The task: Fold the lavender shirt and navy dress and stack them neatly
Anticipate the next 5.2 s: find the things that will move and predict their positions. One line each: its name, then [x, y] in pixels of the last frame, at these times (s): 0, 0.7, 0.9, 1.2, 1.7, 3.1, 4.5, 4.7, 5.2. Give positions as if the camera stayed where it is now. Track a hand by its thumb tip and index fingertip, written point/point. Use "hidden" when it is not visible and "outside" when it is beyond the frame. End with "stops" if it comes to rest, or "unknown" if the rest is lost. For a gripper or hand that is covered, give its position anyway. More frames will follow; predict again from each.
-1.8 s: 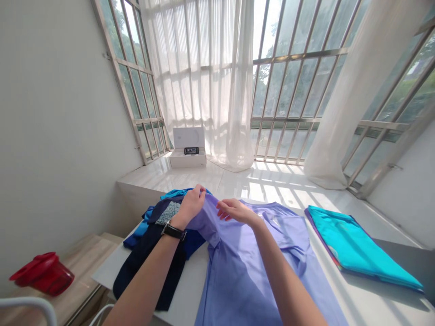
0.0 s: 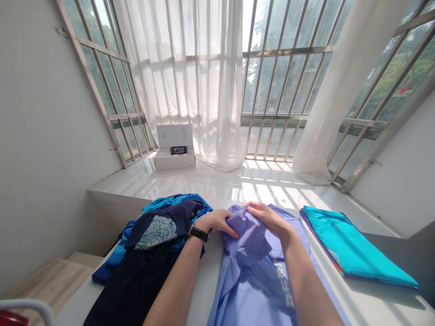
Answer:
lavender shirt: [264, 276] [260, 290] [261, 293] [261, 295] [261, 294] [263, 293] [266, 290] stops
left hand: [238, 239]/[233, 229] [230, 217]/[227, 216] [228, 215]/[224, 213] [227, 213]/[223, 212] [228, 210]/[227, 211] [247, 220]/[246, 210] [264, 218]/[261, 217] [258, 209]/[258, 210] [252, 211]/[254, 210]
right hand: [244, 209]/[245, 211] [246, 213]/[246, 216] [245, 223]/[247, 222] [247, 223]/[250, 221] [255, 229]/[260, 230] [292, 224]/[285, 219] [298, 219]/[288, 216] [294, 219]/[289, 218] [292, 212]/[287, 211]

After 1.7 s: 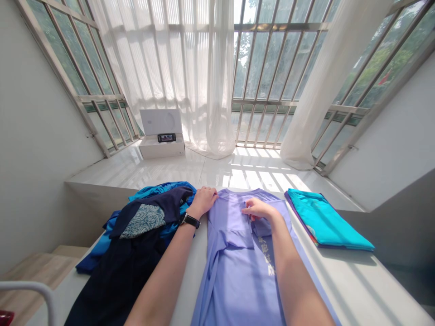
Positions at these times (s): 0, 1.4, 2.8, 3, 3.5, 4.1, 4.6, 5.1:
lavender shirt: [247, 267] [249, 267] [252, 263] [251, 264] [253, 263] [244, 258] stops
left hand: [217, 195]/[216, 196] [235, 204]/[234, 194] [252, 201]/[249, 200] [246, 194]/[246, 194] [240, 196]/[242, 194] [219, 198]/[220, 194] [215, 201]/[214, 198] [208, 202]/[209, 198]
right hand: [242, 212]/[247, 212] [277, 205]/[271, 201] [282, 200]/[273, 198] [278, 201]/[274, 200] [277, 194]/[273, 194] [243, 197]/[240, 195] [236, 203]/[234, 200] [239, 196]/[236, 195]

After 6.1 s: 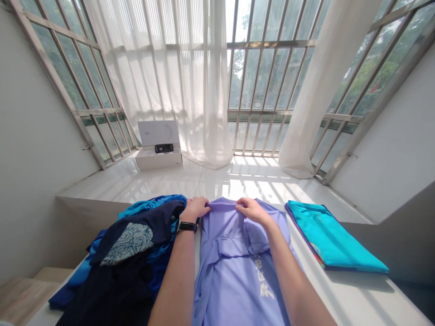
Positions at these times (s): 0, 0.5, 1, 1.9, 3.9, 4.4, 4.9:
lavender shirt: [243, 283] [242, 283] [242, 283] [246, 293] outside outside outside
left hand: [209, 209]/[209, 210] [208, 206]/[206, 207] [206, 206]/[205, 206] [210, 269]/[205, 263] outside unknown
right hand: [237, 207]/[235, 208] [233, 208]/[234, 209] [234, 209]/[234, 210] [221, 204]/[222, 201] outside unknown

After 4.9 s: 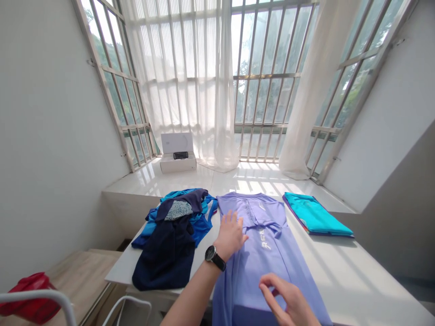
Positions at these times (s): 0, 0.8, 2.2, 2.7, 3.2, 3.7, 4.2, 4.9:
lavender shirt: [262, 258] [257, 248] [261, 261] [262, 259] [263, 258] [261, 258] [261, 259] [262, 255]
left hand: [248, 236]/[243, 219] [252, 219]/[242, 206] [220, 318]/outside unknown
right hand: [258, 282]/[256, 285] [258, 222]/[260, 211] unknown

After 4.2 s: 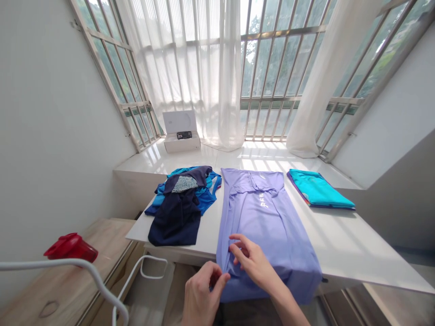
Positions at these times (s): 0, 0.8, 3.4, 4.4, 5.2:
lavender shirt: [262, 225] [263, 222] [263, 231] [267, 257] [269, 244]
left hand: [225, 272]/[221, 284] [222, 261]/[226, 266] [244, 315]/[236, 285] outside/[205, 292] outside/[231, 310]
right hand: [230, 243]/[227, 240] [235, 248]/[230, 248] unknown

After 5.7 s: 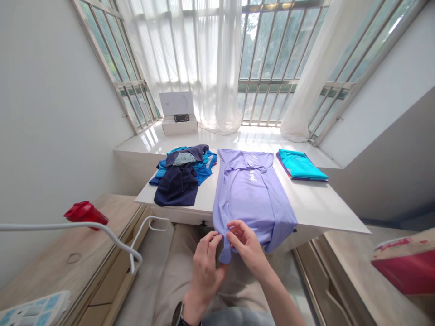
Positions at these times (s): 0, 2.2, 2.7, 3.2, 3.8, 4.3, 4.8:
lavender shirt: [251, 197] [250, 199] [250, 200] [251, 195] [247, 187] [245, 185] [244, 184]
right hand: [226, 232]/[227, 227] [225, 156]/[224, 157] [227, 150]/[227, 150] [233, 158]/[233, 159] [247, 158]/[244, 155] [245, 157]/[244, 155] [238, 152]/[240, 158]

